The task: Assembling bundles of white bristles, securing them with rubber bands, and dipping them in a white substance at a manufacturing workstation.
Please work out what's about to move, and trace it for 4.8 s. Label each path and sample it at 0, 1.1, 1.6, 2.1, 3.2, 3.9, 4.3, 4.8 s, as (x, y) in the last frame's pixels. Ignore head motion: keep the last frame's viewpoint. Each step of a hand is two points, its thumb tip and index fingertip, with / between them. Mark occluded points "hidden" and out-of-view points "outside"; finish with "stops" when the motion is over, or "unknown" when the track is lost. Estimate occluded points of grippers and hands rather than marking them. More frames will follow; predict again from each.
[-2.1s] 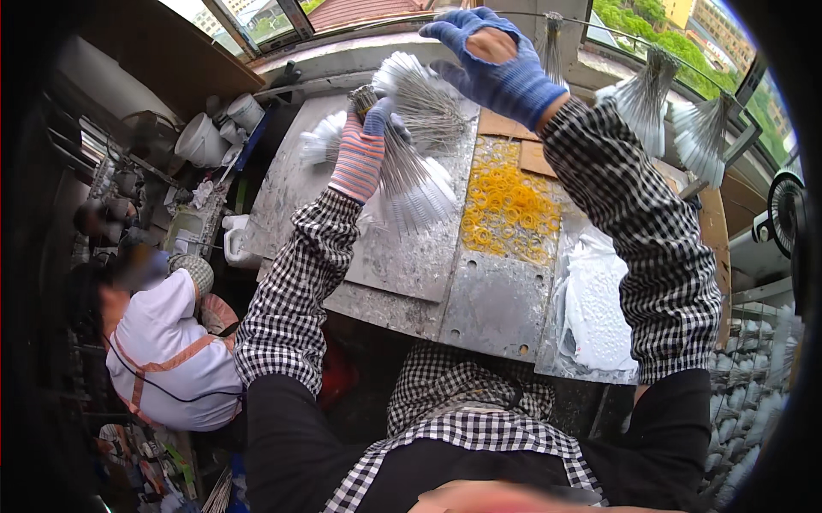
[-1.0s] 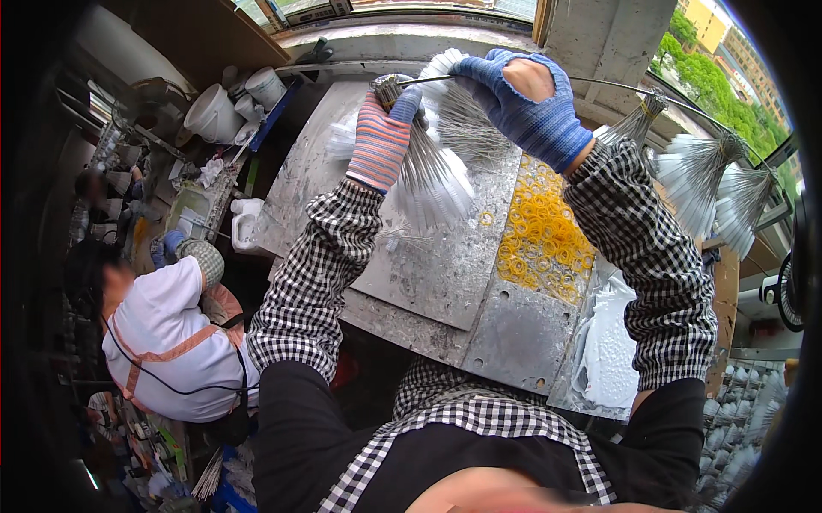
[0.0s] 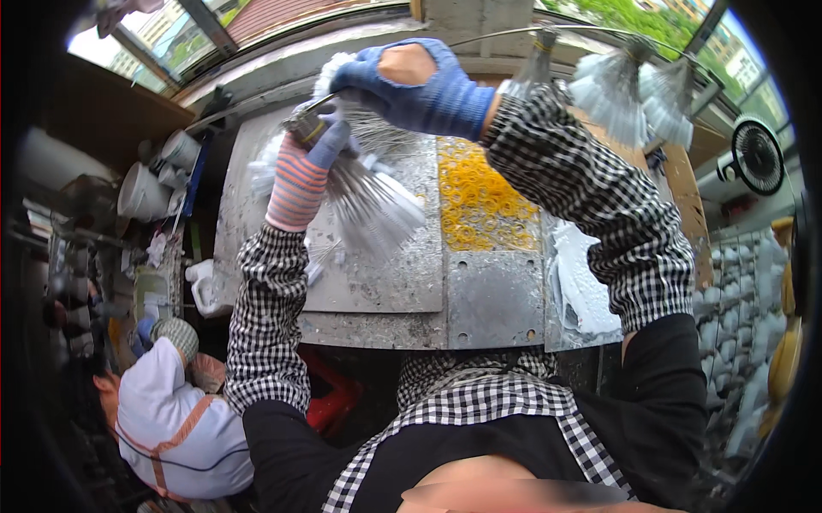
banded bundle of white wire brushes: (357, 190) (528, 85) (532, 58) (502, 103) stops
bunch of white wire brushes: (266, 169) (266, 169) (266, 169) (266, 169) (290, 221) (276, 259) (293, 258) (418, 298)
thin metal hanging rod: (498, 33) (459, 25) (459, 25) hidden hidden hidden hidden hidden
left hand: (345, 124)/(338, 109) (540, 59)/(512, 32) (549, 101)/(497, 53) (333, 254)/(335, 227) (302, 231)/(307, 202) (288, 267)/(292, 246) (304, 243)/(297, 223) (413, 254)/(411, 241)
right hand: (346, 99)/(339, 84) (528, 42)/(523, 21) (558, 31)/(538, 2) (377, 209)/(364, 197) (373, 193)/(365, 185) (375, 191)/(368, 185) (385, 197)/(369, 190) (424, 189)/(426, 188)

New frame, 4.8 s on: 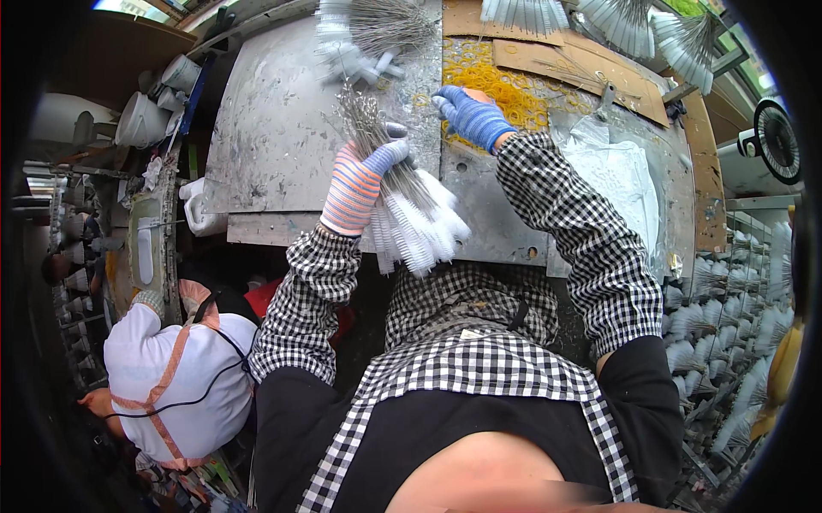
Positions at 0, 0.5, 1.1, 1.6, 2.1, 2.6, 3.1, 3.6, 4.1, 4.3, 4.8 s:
bunch of white wire brushes: (398, 186) (479, 236) (493, 259) (469, 191) (486, 198) (493, 180) (502, 185) (480, 184) (479, 213) (478, 204) (483, 226)
left hand: (405, 146)/(405, 134) (491, 187)/(493, 161) (521, 208)/(521, 192) (465, 149)/(468, 137) (524, 202)/(510, 163) (528, 186)/(518, 169) (524, 192)/(523, 167) (513, 164)/(503, 148) (488, 239)/(496, 167) (476, 238)/(494, 197) (475, 274)/(480, 231)
right hand: (432, 94)/(436, 97) (464, 193)/(445, 166) (450, 218)/(445, 189) (474, 251)/(485, 121) (470, 215)/(474, 183) (468, 226)/(489, 178) (468, 220)/(439, 105) (493, 232)/(495, 78) (481, 227)/(493, 181) (478, 238)/(486, 190) (484, 277)/(487, 233)

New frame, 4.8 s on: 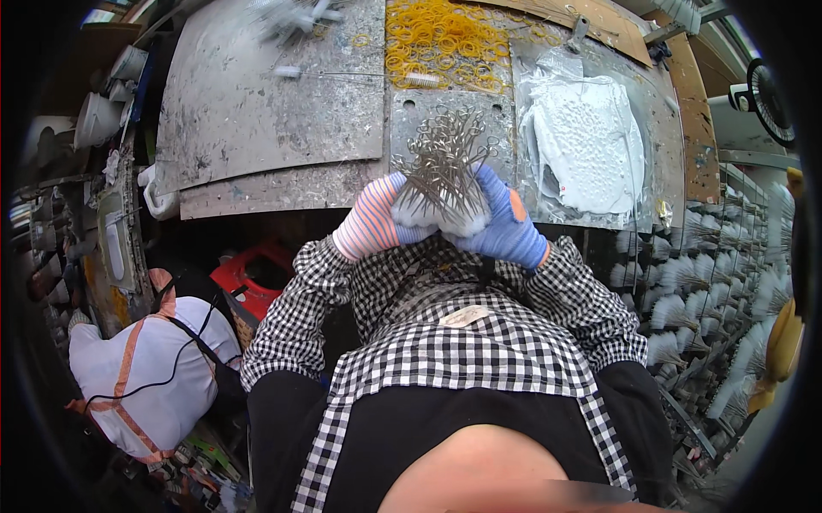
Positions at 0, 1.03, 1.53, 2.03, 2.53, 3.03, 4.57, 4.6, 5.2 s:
bunch of white wire brushes: (442, 177) (432, 199) (429, 209) (433, 223) (424, 264) (458, 111) (466, 181) (466, 183) (449, 130)
left hand: (436, 233)/(440, 183) (441, 272)/(440, 261) (444, 256)/(440, 234) (448, 247)/(466, 242) (429, 264)/(440, 206) (511, 131)/(494, 112) (427, 98)/(427, 70) (394, 78)/(395, 52) (488, 71)/(484, 49)
right hand: (447, 237)/(448, 185) (466, 239)/(463, 220) (444, 255)/(452, 215) (437, 279)/(442, 221) (450, 310)/(427, 265) (437, 175)/(444, 117) (337, 228)/(261, 129) (337, 245)/(251, 142) (437, 203)/(405, 85)

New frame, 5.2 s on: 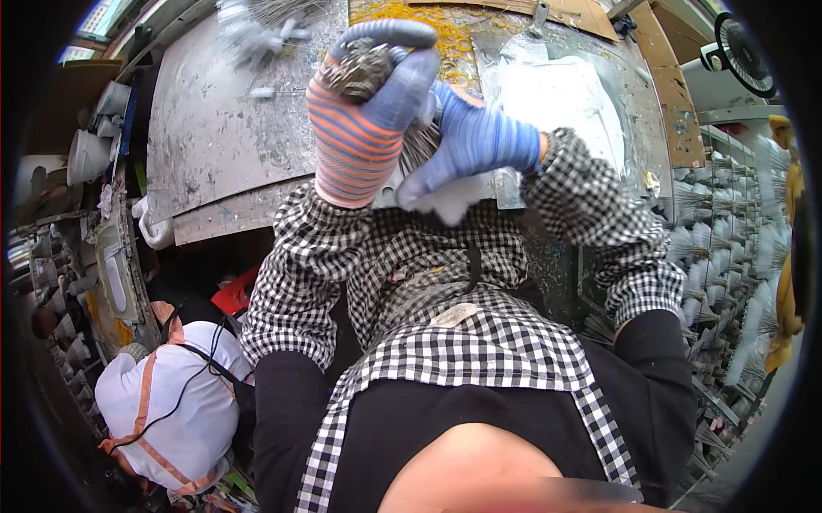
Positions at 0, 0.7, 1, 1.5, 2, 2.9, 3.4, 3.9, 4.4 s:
bunch of white wire brushes: (405, 128) (408, 151) (413, 171) (426, 137) (480, 142) (557, 157) (553, 161) (555, 159) (553, 152)
left hand: (431, 66)/(424, 46) (462, 57)/(480, 44) (445, 104)/(457, 91) (427, 102)/(443, 90) (459, 129)/(469, 121) (635, 131)/(644, 127) (625, 125)/(626, 122) (620, 115)/(623, 113) (622, 111)/(623, 107)
right hand: (405, 200)/(362, 94) (388, 132)/(389, 104) (395, 145)/(398, 125) (398, 149)/(403, 125) (398, 156)/(395, 129) (554, 143)/(557, 111) (544, 136)/(554, 104) (537, 130)/(554, 109) (537, 127)/(555, 102)

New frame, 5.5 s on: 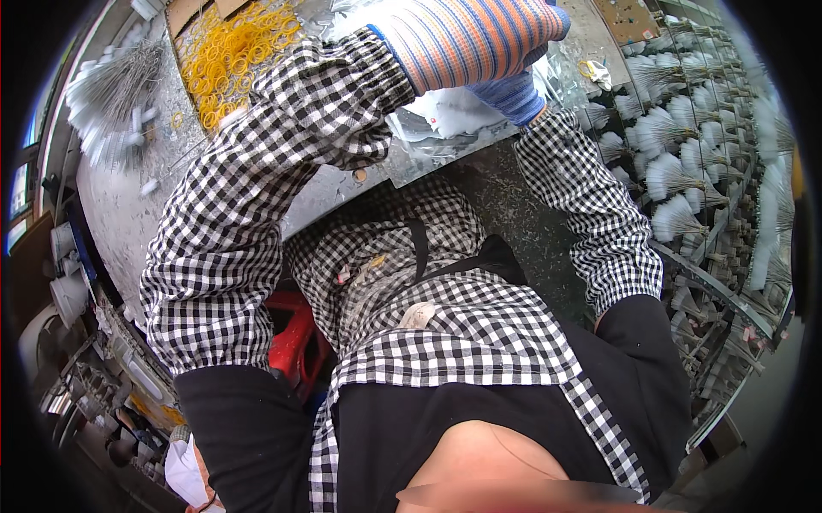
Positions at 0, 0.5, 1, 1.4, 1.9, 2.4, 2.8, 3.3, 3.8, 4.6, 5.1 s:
bunch of white wire brushes: (462, 109) (455, 101) (378, 99) (187, 174) (160, 205) (187, 179) (213, 179) (268, 174) (246, 209) (270, 171) (267, 173)
yellow rubber band: hidden hidden hidden hidden hidden (203, 126) (275, 78) (272, 92) hidden hidden hidden
left hand: (532, 30)/(536, 22) (541, 31)/(554, 18) (451, 126)/(454, 74) (265, 176)/(261, 177) (217, 154)/(198, 123) (199, 121)/(205, 124) (286, 160)/(273, 131) (316, 179)/(306, 163) (317, 195)/(276, 133) (267, 197)/(285, 161) (267, 198)/(279, 167)
right hand: (442, 74)/(453, 25) (444, 58)/(461, 3) (346, 125)/(334, 67) (278, 84)/(269, 75) (221, 80)/(222, 74) (226, 106)/(188, 121) (219, 57)/(243, 27) (227, 46)/(227, 53) (167, 225)/(128, 227) (403, 94)/(385, 87) (401, 117)/(383, 115)

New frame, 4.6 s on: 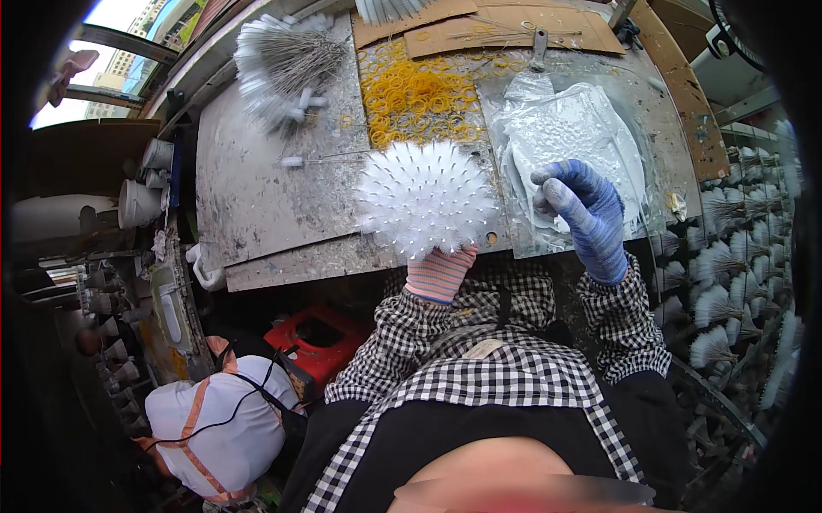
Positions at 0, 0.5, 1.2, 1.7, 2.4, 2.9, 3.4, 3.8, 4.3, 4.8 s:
bunch of white wire brushes: (425, 201) (415, 202) (361, 206) (366, 205) (447, 146) (462, 143) (522, 145) (550, 146) (591, 150) (587, 153)
yellow rubber band: hidden hidden hidden (283, 201) (411, 81) hidden hidden hidden (614, 150) (610, 149)
left hand: (412, 220)/(441, 200) (406, 221)/(426, 202) (324, 233)/(342, 203) (335, 195)/(352, 177) (471, 165)/(459, 118) (456, 136)/(458, 93) (535, 112)/(537, 71) (599, 121)/(597, 79) (597, 154)/(612, 139) (592, 153)/(606, 141)
right hand: (552, 188)/(540, 179) (544, 202)/(531, 197) (524, 220)/(512, 214) (535, 202)/(523, 191) (511, 197)/(501, 183) (515, 188)/(512, 174) (542, 165)/(554, 151) (566, 151)/(575, 142) (564, 156)/(566, 138) (564, 162)/(568, 151)

